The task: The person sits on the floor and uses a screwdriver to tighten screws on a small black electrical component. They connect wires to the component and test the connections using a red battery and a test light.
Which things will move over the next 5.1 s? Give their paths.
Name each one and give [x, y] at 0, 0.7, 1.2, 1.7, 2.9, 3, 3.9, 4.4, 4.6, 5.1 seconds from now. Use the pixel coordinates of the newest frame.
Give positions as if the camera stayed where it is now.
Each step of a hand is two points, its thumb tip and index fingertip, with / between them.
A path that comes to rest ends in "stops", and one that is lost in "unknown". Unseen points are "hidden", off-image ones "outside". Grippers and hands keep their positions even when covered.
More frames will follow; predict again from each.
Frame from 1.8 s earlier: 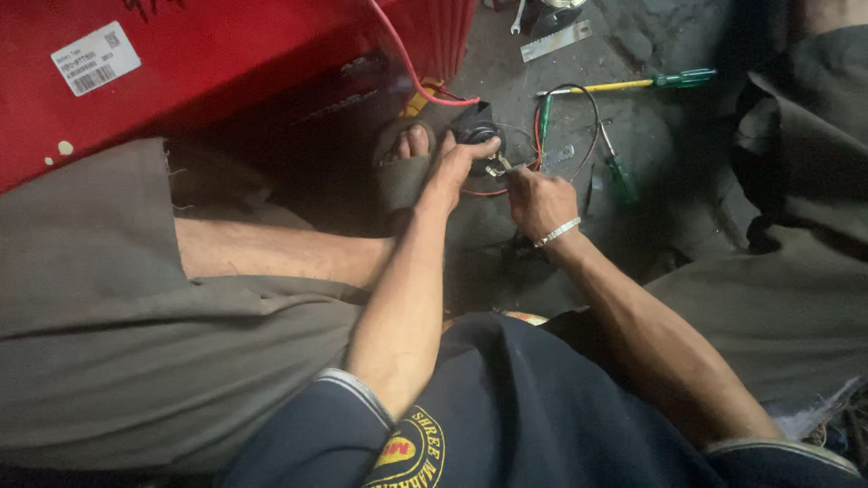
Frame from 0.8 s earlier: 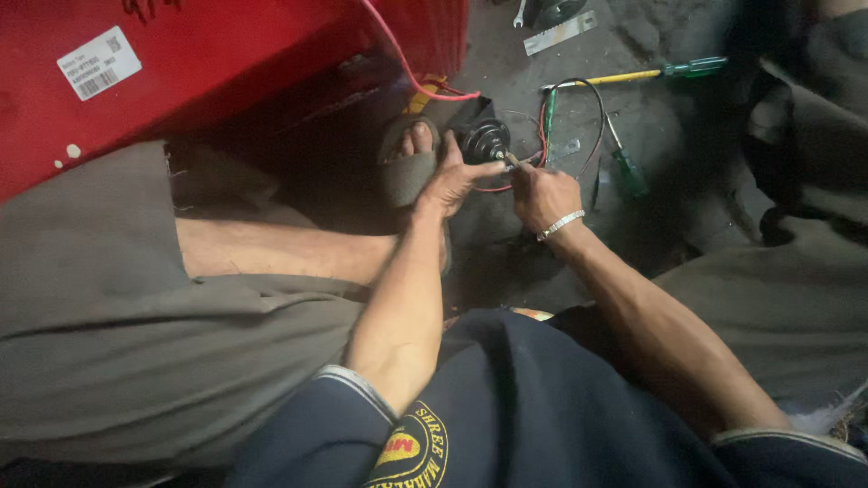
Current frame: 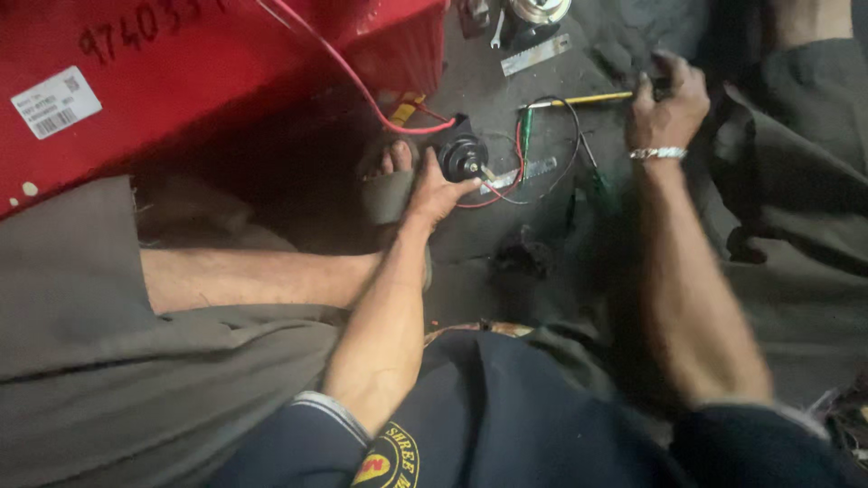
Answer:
round black horn: [461, 155] [467, 151] [467, 153] [471, 148] [476, 144] [476, 142] [476, 140] [482, 140] stops
yellow screwdriver with green handle: [610, 96] [615, 132] [529, 215] [538, 212] [545, 185] [541, 179] [547, 161] [554, 168] [536, 186] [521, 203]
left hand: [479, 184]/[427, 146] [484, 180]/[436, 142] [484, 178]/[432, 138] [487, 174]/[436, 137] [493, 167]/[444, 134] [492, 165]/[446, 132] [492, 164]/[451, 134] [497, 159]/[451, 127] [496, 162]/[450, 130] [495, 163]/[454, 137]
right hand: [646, 82]/[659, 57] [605, 201]/[609, 199] [552, 233]/[562, 229] [557, 241]/[570, 230] [577, 202]/[587, 216] [568, 194]/[584, 196] [576, 178]/[597, 177] [589, 187]/[605, 183] [579, 226]/[580, 182] [568, 254]/[552, 206]

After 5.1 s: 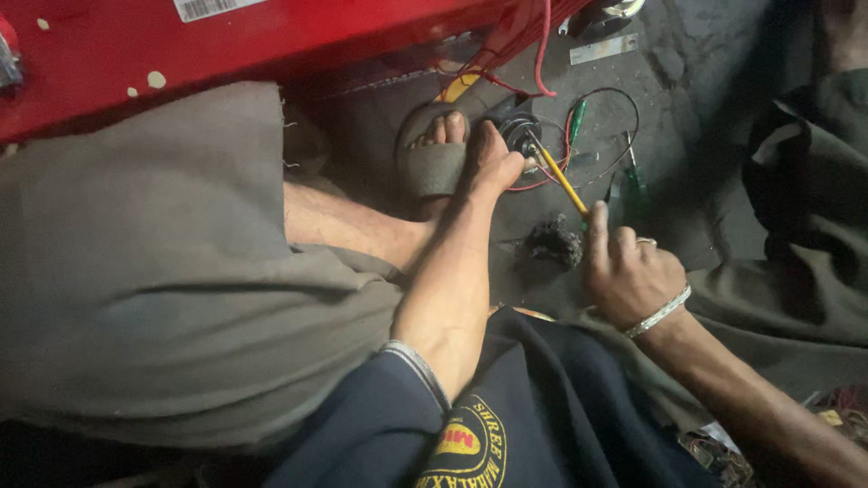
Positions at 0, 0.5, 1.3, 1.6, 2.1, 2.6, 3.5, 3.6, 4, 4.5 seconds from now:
yellow screwdriver with green handle: [576, 201] [604, 162] [591, 165] [587, 170] [587, 162] [603, 158] [598, 158] [601, 163] [598, 159] [599, 169]
right hand: [613, 255]/[606, 207] [629, 178]/[628, 184] [623, 203]/[618, 165] [605, 188]/[608, 174] [621, 194]/[608, 153] [620, 169]/[618, 179] [613, 171]/[631, 174] [603, 175]/[630, 170] [632, 190]/[641, 153] [603, 192]/[627, 175]

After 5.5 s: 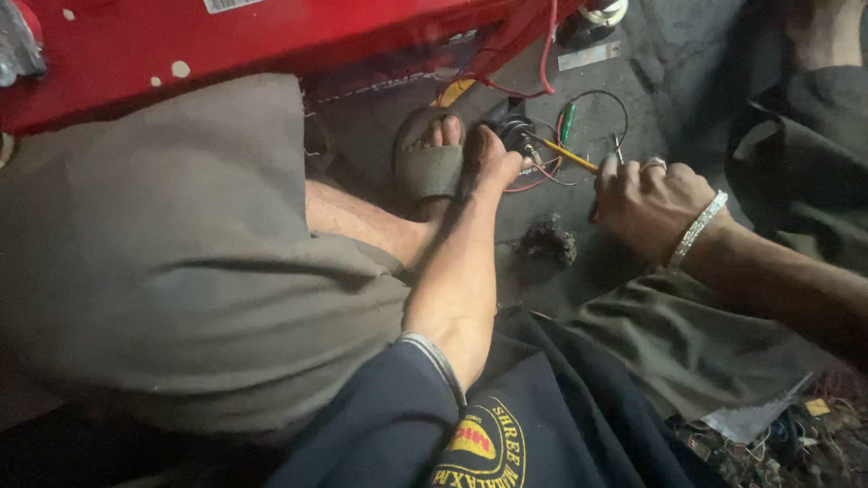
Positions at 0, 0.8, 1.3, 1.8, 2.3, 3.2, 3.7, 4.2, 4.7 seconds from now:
right hand: [606, 198]/[623, 162] [621, 185]/[617, 143] [610, 170]/[625, 178] [620, 192]/[617, 148] [594, 182]/[614, 190] [605, 159]/[608, 178] [605, 174]/[600, 179] [610, 198]/[606, 163] [606, 175]/[596, 177]

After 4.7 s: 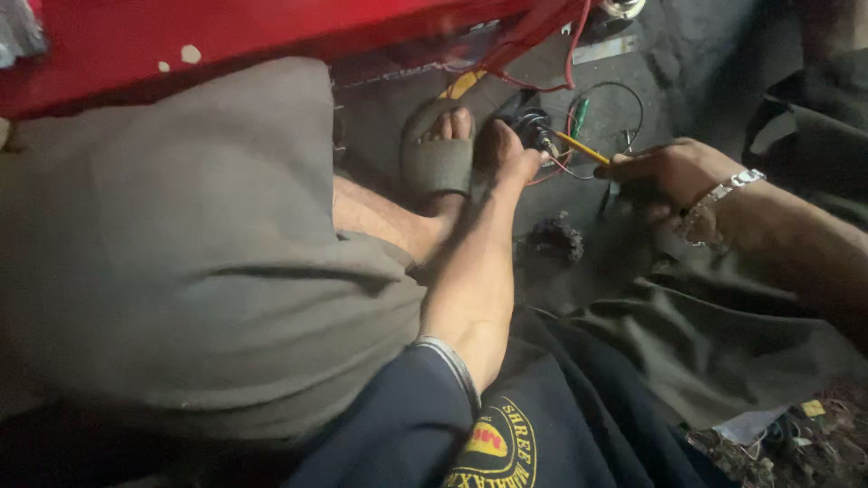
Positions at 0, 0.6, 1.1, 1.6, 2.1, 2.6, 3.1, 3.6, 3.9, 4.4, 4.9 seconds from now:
yellow screwdriver with green handle: [602, 160] [616, 151] [623, 153] [627, 158] [626, 142] [640, 147] [633, 145] [626, 147] [622, 151] [616, 150] [642, 155]
left hand: [548, 153]/[497, 121] [550, 154]/[500, 122] [551, 153]/[502, 121] [550, 153]/[502, 121] [548, 156]/[499, 121] [560, 155]/[513, 117] [545, 140]/[501, 119] [534, 145]/[502, 119] stops
right hand: [624, 171]/[612, 172] [642, 147]/[636, 160] [658, 186]/[651, 145] [676, 158]/[679, 127] [662, 158]/[654, 146] [676, 186]/[658, 154] [676, 175]/[645, 150] [677, 187]/[649, 148] [658, 167]/[647, 127] [672, 188]/[641, 146] [659, 153]/[673, 163]

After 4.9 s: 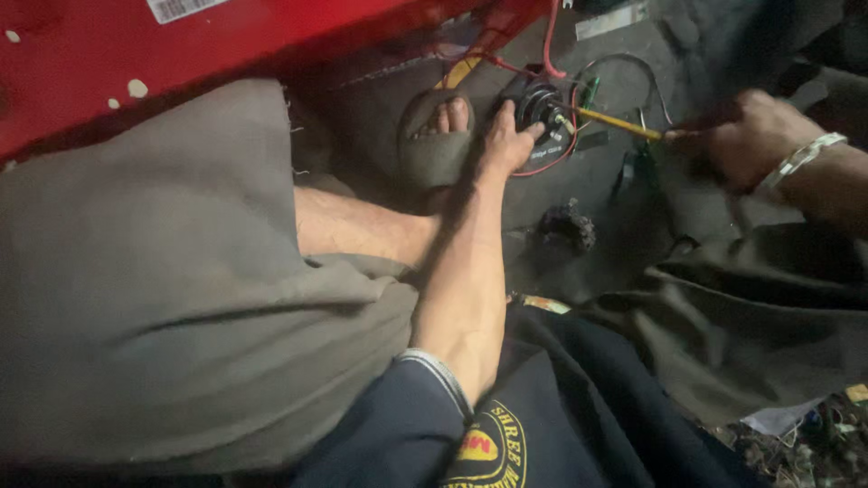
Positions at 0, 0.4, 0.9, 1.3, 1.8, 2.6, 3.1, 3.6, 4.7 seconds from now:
round black horn: [540, 107] [533, 109] [537, 110] [533, 108] [536, 109] [539, 107] [534, 107] [532, 115] [522, 121]
yellow screwdriver with green handle: [647, 133] [626, 122] [625, 119] [635, 133] [626, 128] [637, 123] [633, 114] [671, 92] [621, 88]
red and black test lead wires: [578, 122] [578, 122] [578, 122] [578, 122] [578, 122] [578, 122] [578, 122] [578, 122] [565, 144]
left hand: [539, 125]/[504, 99] [538, 128]/[503, 104] [537, 128]/[503, 103] [535, 128]/[501, 103] [537, 126]/[501, 101] [537, 125]/[501, 100] [533, 124]/[497, 99] [530, 132]/[512, 111] [522, 137]/[508, 114]
right hand: [665, 129]/[683, 139] [657, 139]/[657, 125] [693, 154]/[674, 128] [684, 170]/[658, 161] [661, 171]/[655, 126] [661, 160]/[645, 133] [689, 141]/[673, 96] [669, 125]/[683, 108] [565, 153]/[577, 143]

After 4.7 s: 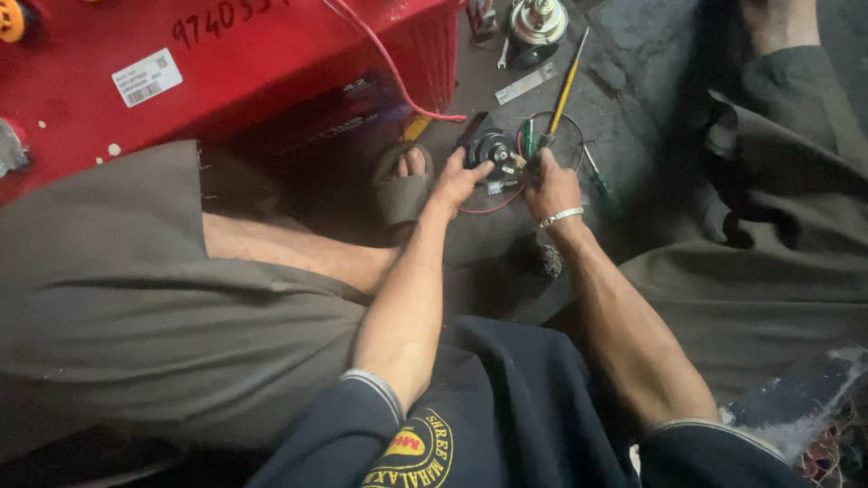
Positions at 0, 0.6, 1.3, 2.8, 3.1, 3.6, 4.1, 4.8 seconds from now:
yellow screwdriver with green handle: [559, 108] [562, 107] [562, 107] [562, 107] [562, 107] [562, 107] [562, 104] [599, 125]
right hand: [527, 173]/[537, 163] [522, 177]/[528, 178] [525, 175]/[531, 178] [524, 194]/[531, 186] [525, 176]/[527, 172] [571, 150]/[547, 169] [543, 155]/[562, 155] [614, 144]/[604, 152]

